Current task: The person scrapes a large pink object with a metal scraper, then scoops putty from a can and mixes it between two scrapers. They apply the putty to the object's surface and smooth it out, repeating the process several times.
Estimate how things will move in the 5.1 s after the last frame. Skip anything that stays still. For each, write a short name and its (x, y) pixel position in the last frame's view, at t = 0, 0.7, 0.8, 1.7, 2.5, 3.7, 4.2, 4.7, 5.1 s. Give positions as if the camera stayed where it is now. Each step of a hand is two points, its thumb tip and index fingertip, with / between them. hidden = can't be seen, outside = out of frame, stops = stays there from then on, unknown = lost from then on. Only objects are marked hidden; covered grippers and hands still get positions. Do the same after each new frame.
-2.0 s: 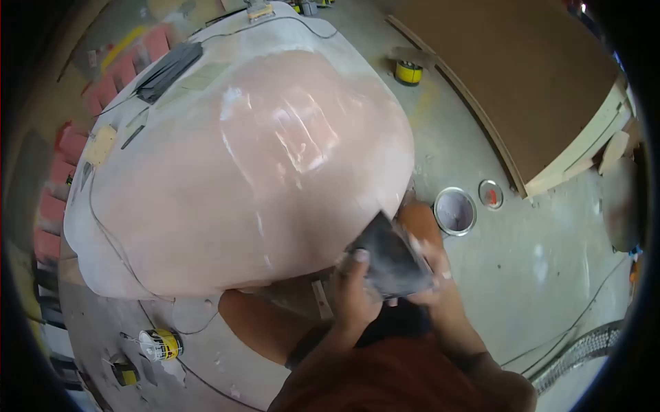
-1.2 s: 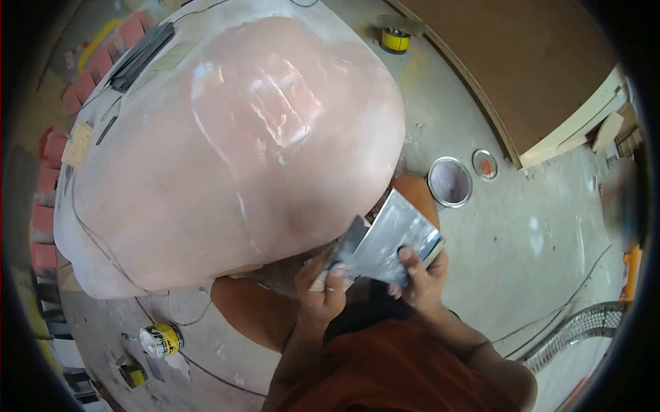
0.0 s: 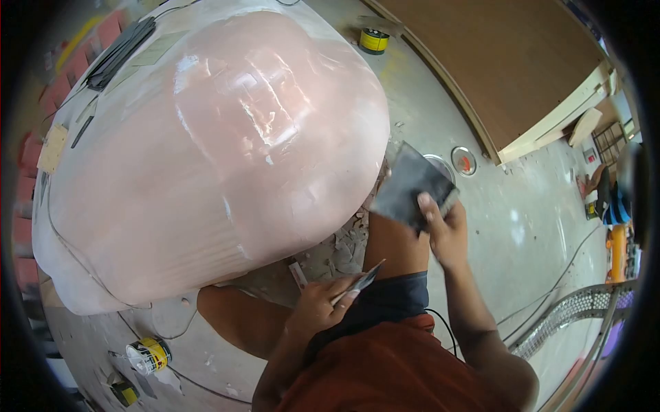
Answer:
metal scraper with wooden grip: (415, 190) (365, 161) (369, 147) (362, 170) (380, 224) (453, 165) (495, 133) (427, 186) (435, 166)
metal scraper with wooden grip: (358, 283) (341, 275) (343, 276) (349, 274) (343, 271) (492, 218) (471, 280) (414, 282) (382, 273)
left hand: (353, 293)/(355, 274) (330, 274)/(332, 272) (334, 273)/(335, 271) (345, 273)/(346, 271) (340, 268)/(339, 267) (486, 227)/(483, 226) (463, 287)/(472, 271) (402, 285)/(416, 272) (371, 271)/(381, 268)
right hand: (424, 199)/(418, 195) (380, 179)/(369, 150) (387, 163)/(373, 135) (380, 200)/(361, 165) (385, 248)/(377, 213) (452, 173)/(448, 169) (573, 165)/(565, 158) (438, 222)/(439, 202) (433, 184)/(438, 176)

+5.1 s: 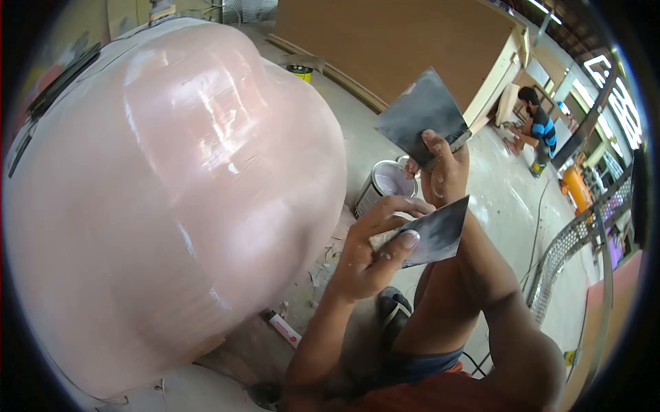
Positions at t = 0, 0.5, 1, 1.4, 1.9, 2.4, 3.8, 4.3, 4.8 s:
metal scraper with wooden grip: (425, 118) (415, 133) (401, 146) (372, 144) (392, 135) (383, 132) (446, 123) (420, 135) (438, 140)
metal scraper with wooden grip: (429, 235) (449, 230) (447, 219) (440, 222) (433, 211) (429, 209) (432, 201) (429, 212) (461, 235)
left hand: (417, 237)/(422, 233) (444, 234)/(445, 220) (442, 224)/(442, 210) (421, 220)/(411, 188) (416, 208)/(410, 190) (414, 205)/(404, 186) (427, 198)/(396, 185) (413, 214)/(405, 187) (452, 239)/(434, 200)
right hand: (430, 134)/(429, 129) (417, 154)/(419, 152) (397, 208)/(393, 169) (394, 215)/(420, 185) (407, 192)/(425, 163) (400, 181)/(408, 158) (439, 128)/(446, 115) (435, 139)/(438, 124) (453, 135)/(444, 127)

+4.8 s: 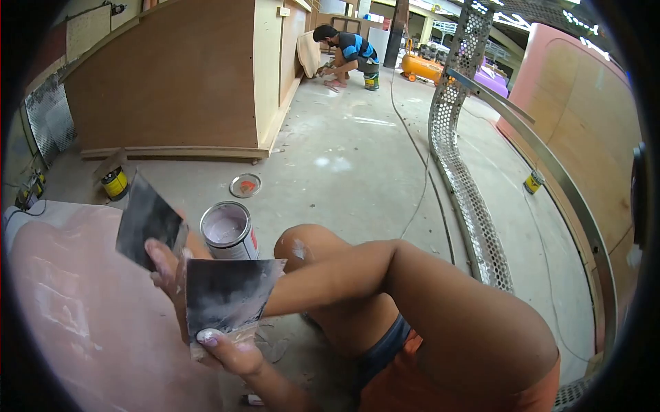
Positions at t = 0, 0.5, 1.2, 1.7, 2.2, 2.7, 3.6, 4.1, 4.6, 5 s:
metal scraper with wooden grip: (151, 225) (153, 215) (133, 207) (137, 207) (127, 244) (132, 241) (169, 351) (145, 229) (143, 285) (138, 269)
metal scraper with wooden grip: (229, 301) (254, 306) (234, 323) (247, 304) (149, 322) (139, 329) (164, 301) (136, 301) (109, 321) (99, 322)
left hand: (201, 332)/(183, 288) (234, 334)/(243, 281) (223, 336)/(233, 305) (236, 319)/(241, 294) (149, 308)/(152, 306) (146, 319)/(146, 306) (160, 305)/(168, 296) (124, 330)/(130, 298) (129, 352)/(117, 338) (109, 353)/(105, 327)
right hand: (153, 211)/(154, 200) (163, 185)/(167, 186) (136, 221)/(141, 224) (145, 208)/(149, 212) (125, 227)/(132, 241) (131, 229)/(137, 240) (165, 333)/(167, 325) (151, 221)/(140, 225) (145, 278)/(145, 272) (142, 259)/(143, 261)

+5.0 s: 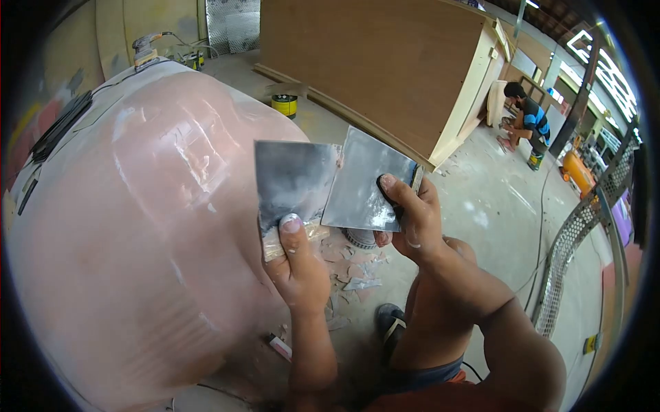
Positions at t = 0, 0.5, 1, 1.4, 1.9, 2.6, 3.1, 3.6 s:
metal scraper with wooden grip: (371, 183) (371, 180) (367, 183) (406, 154) (416, 208) (420, 173) (404, 185) (402, 181)
metal scraper with wooden grip: (295, 193) (297, 189) (282, 193) (334, 205) (321, 211) (360, 207) (360, 205) (375, 212)
left hand: (281, 223)/(290, 201) (292, 211)/(306, 201) (279, 224)/(280, 206) (320, 218)/(317, 210) (331, 229)/(310, 202) (332, 201)/(339, 193) (334, 201)/(345, 191) (352, 205)/(361, 196)
right hand: (389, 179)/(379, 181) (390, 174)/(381, 178) (388, 180)/(376, 185) (424, 147)/(409, 153) (407, 228)/(418, 190) (412, 197)/(416, 161) (412, 200)/(413, 170) (418, 204)/(397, 171)

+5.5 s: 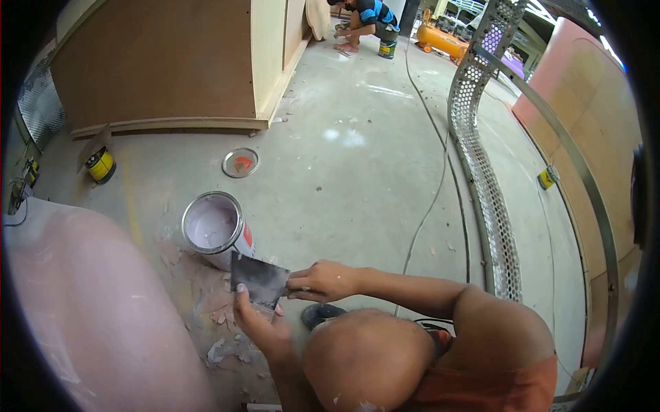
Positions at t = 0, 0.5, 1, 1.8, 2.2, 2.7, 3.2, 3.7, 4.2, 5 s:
metal scraper with wooden grip: (290, 285) (274, 321) (269, 265) (289, 250) (294, 286) (291, 265) (317, 243) (274, 235) (199, 224) (200, 207)
metal scraper with wooden grip: (258, 281) (241, 308) (245, 303) (283, 296) (267, 292) (278, 302) (241, 320) (265, 333) (257, 336) (222, 302)
left hand: (276, 303)/(239, 281) (270, 304)/(265, 293) (249, 307)/(252, 310) (274, 301)/(273, 294) (252, 299)/(254, 288) (264, 300)/(263, 293) (206, 313)/(221, 309) (234, 308)/(238, 300) (223, 313)/(238, 314) (205, 310)/(211, 297)
right hand: (297, 300)/(293, 290) (284, 320)/(293, 316) (271, 256)/(270, 263) (294, 244)/(296, 253) (297, 282)/(290, 276) (294, 264)/(301, 270) (319, 242)/(327, 249) (277, 234)/(289, 240) (207, 219)/(208, 217) (203, 203)/(211, 195)

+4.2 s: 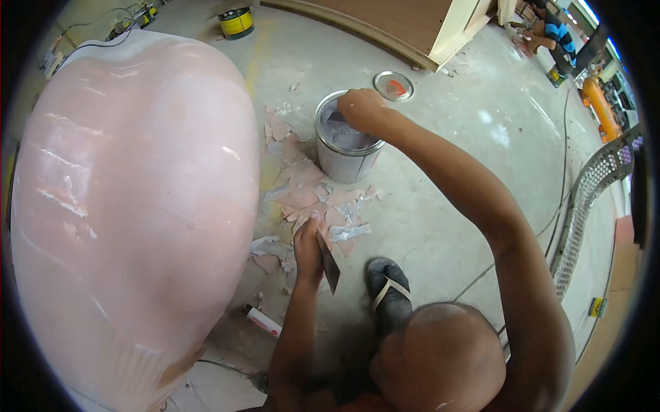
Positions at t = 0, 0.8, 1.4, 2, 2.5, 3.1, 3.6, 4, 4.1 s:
metal scraper with wooden grip: (339, 116) (363, 99) (409, 147) (418, 148) (426, 177) (385, 188) (398, 168) (402, 183) (430, 211)
metal scraper with wooden grip: (327, 260) (318, 207) (352, 169) (365, 196) (363, 194) (357, 207) (358, 209) (354, 203) (340, 199)
left hand: (309, 217)/(324, 226) (294, 204)/(309, 195) (312, 162)/(337, 153) (318, 187)/(346, 165) (347, 222)/(381, 191) (313, 196)/(343, 184) (311, 198)/(337, 177) (299, 196)/(316, 181) (294, 200)/(318, 185)
right hand: (352, 117)/(352, 115) (372, 97)/(381, 95) (416, 169)/(425, 137) (425, 171)/(414, 157) (439, 169)/(423, 166) (378, 214)/(372, 184) (398, 192)/(390, 156) (393, 212)/(401, 175) (405, 229)/(431, 195)

